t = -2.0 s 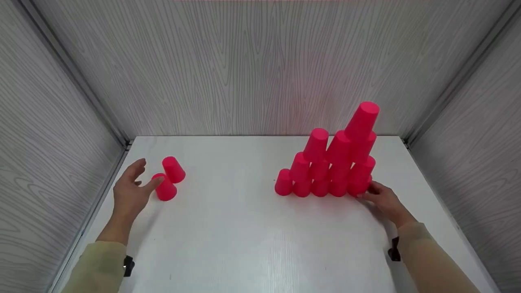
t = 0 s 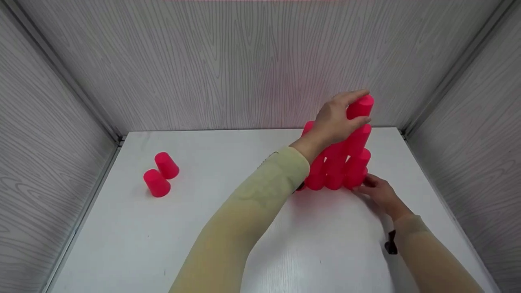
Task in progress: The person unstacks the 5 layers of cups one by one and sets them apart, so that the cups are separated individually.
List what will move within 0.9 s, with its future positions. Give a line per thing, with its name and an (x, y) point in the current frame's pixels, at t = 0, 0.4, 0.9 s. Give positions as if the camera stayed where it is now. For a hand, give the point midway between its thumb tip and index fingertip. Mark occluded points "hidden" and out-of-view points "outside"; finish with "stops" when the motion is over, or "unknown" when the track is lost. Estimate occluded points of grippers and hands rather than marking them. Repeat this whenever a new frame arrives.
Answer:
red plastic cup: hidden (361, 110) (325, 110)

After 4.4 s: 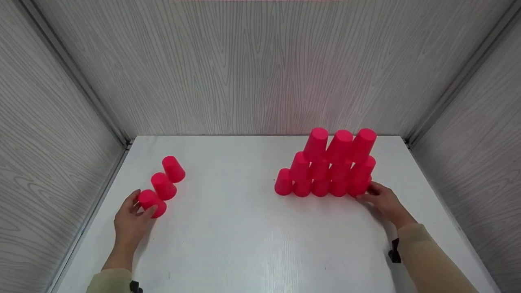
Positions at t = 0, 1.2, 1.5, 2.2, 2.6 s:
left hand: (145, 194) (226, 138) (275, 129) (315, 129) (317, 131)

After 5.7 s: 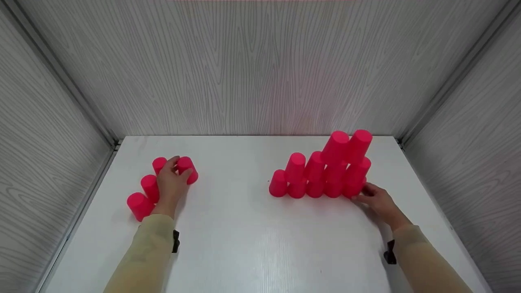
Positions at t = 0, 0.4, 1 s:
left hand: (182, 159) (180, 159) (183, 144)

